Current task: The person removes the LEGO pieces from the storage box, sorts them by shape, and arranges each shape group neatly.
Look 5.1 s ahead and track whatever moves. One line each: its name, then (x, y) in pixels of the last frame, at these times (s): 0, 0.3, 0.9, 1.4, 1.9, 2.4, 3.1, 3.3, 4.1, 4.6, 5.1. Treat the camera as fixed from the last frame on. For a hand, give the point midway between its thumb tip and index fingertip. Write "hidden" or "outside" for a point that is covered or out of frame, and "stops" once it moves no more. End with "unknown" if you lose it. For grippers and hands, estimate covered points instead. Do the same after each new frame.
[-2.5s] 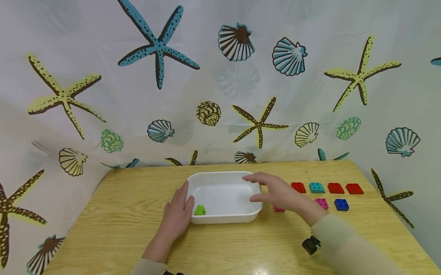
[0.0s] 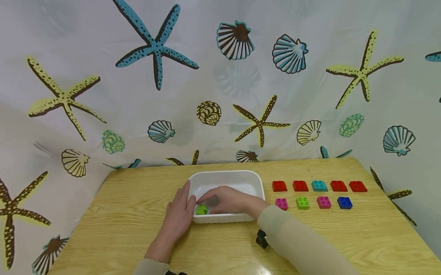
lime green square LEGO brick: (201, 209) (201, 209) (203, 208) (207, 203) (208, 199) (208, 199) (209, 199) (210, 198) (236, 187) (256, 183) (275, 181)
right hand: (194, 202) (193, 202) (196, 201) (199, 192) (198, 193) (199, 194) (199, 192) (200, 191) (223, 183) (241, 178) (258, 177)

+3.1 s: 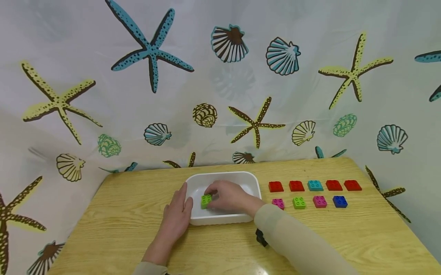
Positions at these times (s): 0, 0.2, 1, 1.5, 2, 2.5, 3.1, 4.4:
lime green square LEGO brick: (206, 201) (207, 200) (233, 188) (253, 183) (271, 181) (295, 182) (327, 184) (359, 200)
right hand: (197, 194) (197, 193) (220, 184) (238, 179) (255, 178) (276, 179) (304, 180) (335, 193)

